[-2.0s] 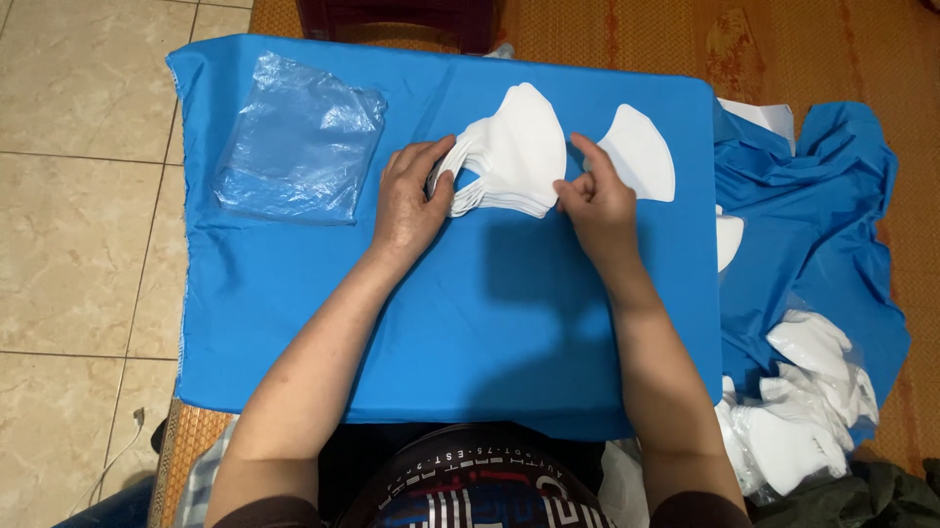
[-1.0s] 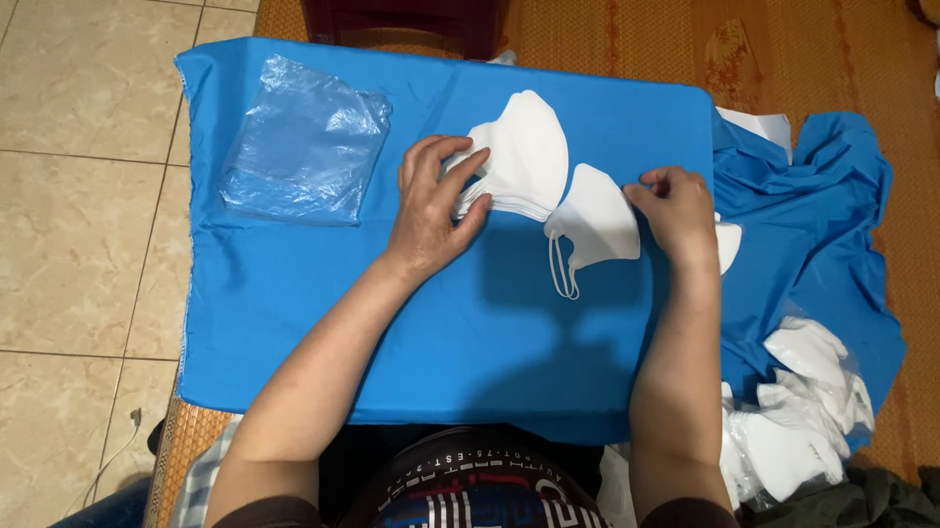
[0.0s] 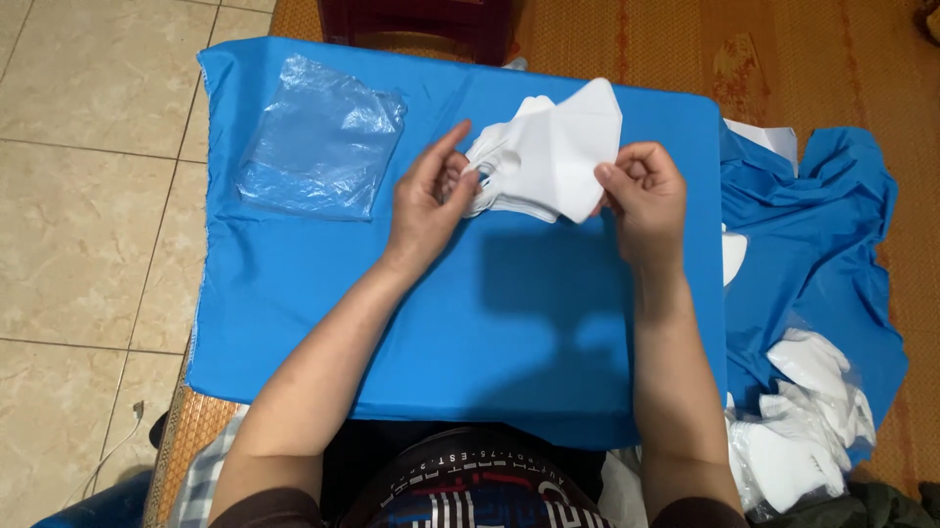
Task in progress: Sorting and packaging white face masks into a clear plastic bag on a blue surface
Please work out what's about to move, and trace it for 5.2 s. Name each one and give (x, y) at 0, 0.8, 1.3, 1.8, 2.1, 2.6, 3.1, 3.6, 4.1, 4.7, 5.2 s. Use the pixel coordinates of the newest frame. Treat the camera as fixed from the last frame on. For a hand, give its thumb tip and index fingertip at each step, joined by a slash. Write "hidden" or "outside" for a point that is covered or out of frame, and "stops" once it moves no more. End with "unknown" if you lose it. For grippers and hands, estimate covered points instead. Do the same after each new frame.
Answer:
stack of white face masks: (514, 164) (524, 163) (526, 172) (541, 178) (536, 194) (529, 198) (533, 198) (532, 199) (528, 200) (494, 202) (507, 197)
single white face mask: (566, 154) (529, 154) hidden hidden hidden hidden hidden hidden hidden hidden hidden
left hand: (471, 174)/(460, 122) (474, 169)/(448, 123) (540, 146)/(492, 123) (538, 180)/(518, 139) (515, 223)/(520, 152) (513, 222)/(508, 160) (517, 222)/(514, 162) (516, 226)/(513, 169) (506, 226)/(504, 177) (472, 233)/(462, 173) (492, 226)/(483, 173)
right hand: (602, 166)/(614, 161) (553, 171)/(592, 134) (544, 185)/(581, 144) (539, 204)/(585, 137) (528, 220)/(562, 145) (521, 224)/(560, 155) (526, 230)/(558, 156) (532, 232)/(564, 157) (523, 246)/(561, 171) (543, 238)/(571, 166) (515, 255)/(551, 175)

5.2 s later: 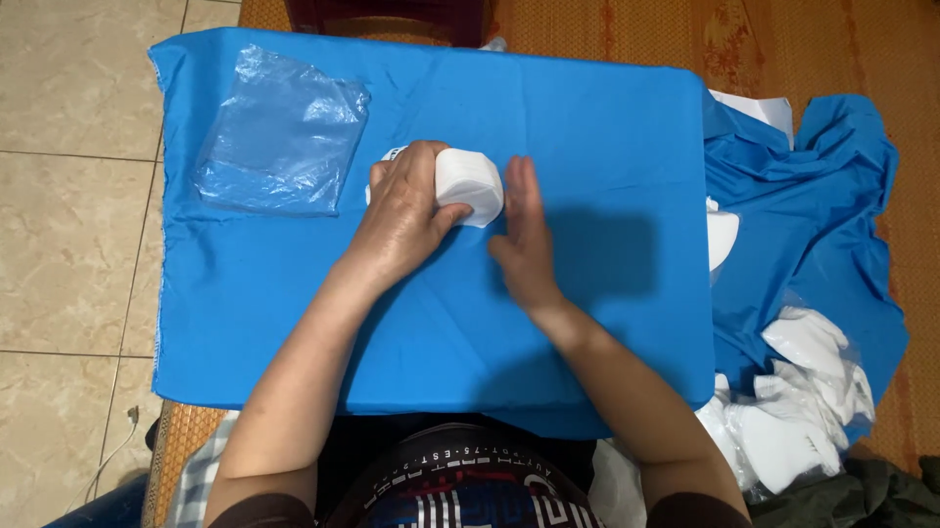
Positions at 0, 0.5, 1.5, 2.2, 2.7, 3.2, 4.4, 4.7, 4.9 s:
stack of white face masks: (463, 185) (461, 181) (497, 197) (474, 220) (472, 220) (463, 238) (473, 222) (475, 213) (474, 211)
clear plastic bag: (284, 133) (284, 133) (284, 133) (284, 133) (337, 115) (481, 135) (485, 116) stops
left hand: (465, 216)/(451, 162) (465, 209)/(447, 156) (430, 250)/(428, 204) (264, 165)/(263, 137) (295, 151)/(304, 159) (442, 171)/(436, 192) (453, 170)/(448, 170) (457, 184)/(407, 112) (456, 190)/(443, 163)
right hand: (494, 245)/(526, 161) (503, 238)/(535, 153) (521, 194)/(539, 138) (497, 206)/(488, 182) (496, 206)/(489, 180) (496, 226)/(480, 204) (493, 211)/(479, 189) (497, 200)/(491, 175) (499, 197)/(494, 171)

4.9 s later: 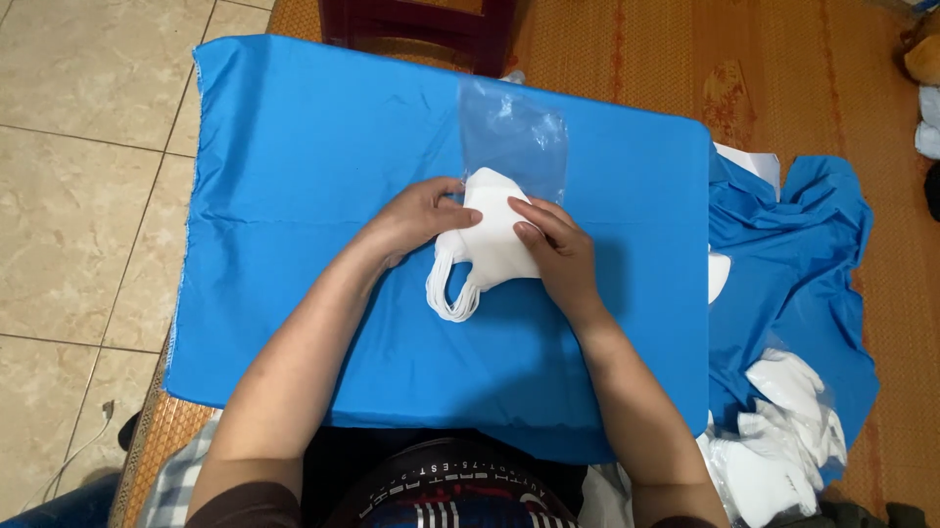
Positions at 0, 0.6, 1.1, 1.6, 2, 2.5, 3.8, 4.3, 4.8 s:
stack of white face masks: (491, 235) (483, 220) (482, 203) (495, 181) (501, 158) (490, 134) (500, 146) (506, 144) (504, 131)
clear plastic bag: (513, 141) (508, 138) (504, 132) (497, 127) (494, 129) (481, 132) (493, 157) (496, 154) (494, 136)
left hand: (475, 213)/(462, 186) (475, 194)/(458, 180) (448, 186)/(454, 180) (449, 197)/(453, 157) (453, 200)/(444, 149) (461, 213)/(438, 129) (459, 203)/(464, 172) (476, 200)/(478, 144) (496, 166)/(498, 126)
right hand: (517, 224)/(515, 199) (508, 245)/(495, 185) (527, 214)/(500, 178) (531, 187)/(477, 157) (503, 177)/(478, 148) (496, 166)/(449, 119) (521, 215)/(514, 179) (521, 218)/(514, 186) (524, 225)/(503, 189)

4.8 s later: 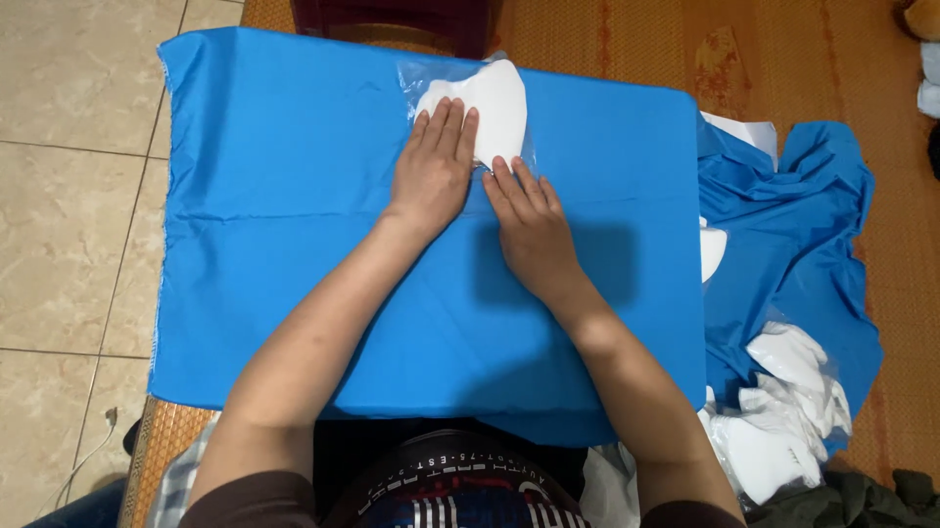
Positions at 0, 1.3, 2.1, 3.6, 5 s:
stack of white face masks: (482, 114) (484, 149) (482, 154) (478, 152) (703, 280)
clear plastic bag: (470, 120) (472, 162) (475, 166) (472, 153) (703, 273)
left hand: (477, 151)/(475, 109) (470, 209)/(484, 169) (464, 207)/(477, 201) (449, 189)/(403, 128) (357, 189)/(356, 150)
right hand: (509, 212)/(484, 175) (516, 226)/(493, 192) (517, 253)/(498, 223) (516, 189)/(521, 189) (658, 228)/(652, 203)

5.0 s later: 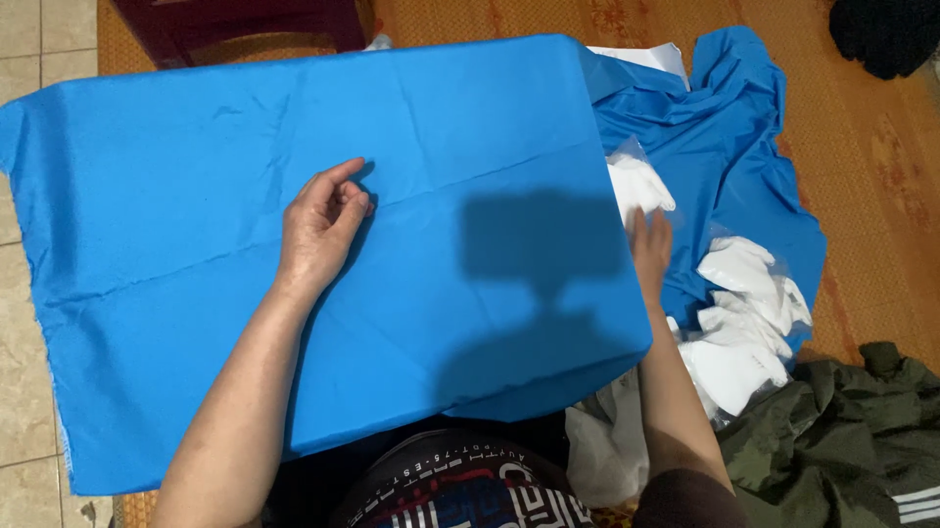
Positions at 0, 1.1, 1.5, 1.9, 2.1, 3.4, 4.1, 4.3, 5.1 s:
stack of white face masks: (731, 374) (731, 374) (731, 374) (770, 467) (767, 465) hidden (451, 193) (454, 204) (464, 207)
clear plastic bag: (728, 374) (728, 374) (728, 374) (770, 467) (767, 465) hidden (454, 187) (457, 201) (377, 124)
left hand: (361, 196)/(360, 160) (452, 213)/(460, 185) (457, 214)/(466, 186) (459, 215)/(468, 189) (460, 214)/(470, 188) (469, 218)/(475, 190) (413, 166)/(401, 143) (410, 158)/(418, 151) (291, 52)/(291, 52)
right hand: (645, 233)/(639, 209) (650, 442)/(687, 411) (690, 443)/(738, 427) (704, 447)/(748, 434) (717, 444)/(758, 439) unknown

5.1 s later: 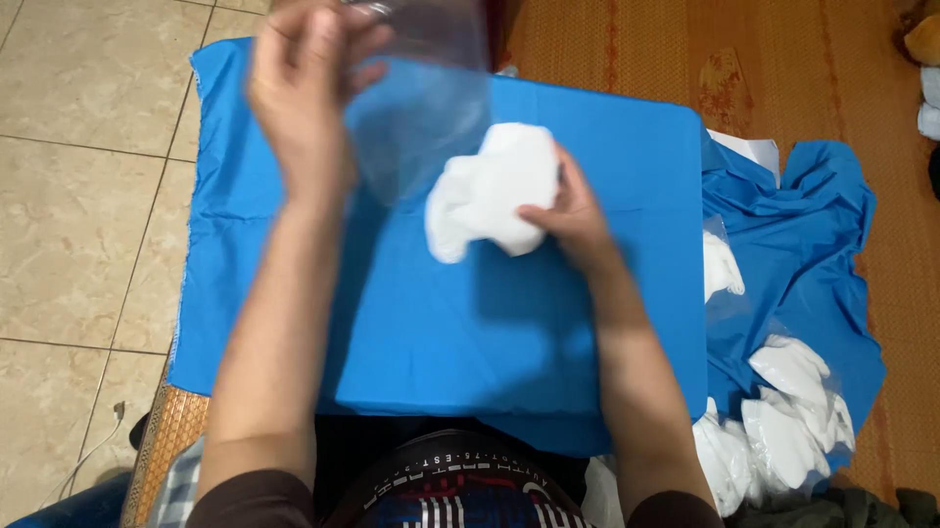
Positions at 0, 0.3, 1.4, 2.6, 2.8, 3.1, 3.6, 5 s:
stack of white face masks: (495, 191) (614, 178) (630, 168) stops
clear plastic bag: (419, 100) (344, 142) (336, 131) stops
single white face mask: hidden hidden (644, 159) (650, 155) (593, 159) (515, 174) (513, 184) (509, 181)
left hand: (337, 24)/(335, 25) (304, 78)/(296, 76) (467, 186)/(476, 168) (474, 186)/(478, 166) (489, 195)/(471, 133) (469, 190)/(458, 137) (450, 183)/(463, 169) (442, 176)/(450, 158)
right hand: (524, 209)/(553, 140) (639, 186)/(667, 139) (665, 177)/(687, 163) (678, 160)/(684, 158) (630, 159)/(641, 155) (553, 181)/(561, 154) (543, 190)/(539, 176) (681, 177)/(714, 163)

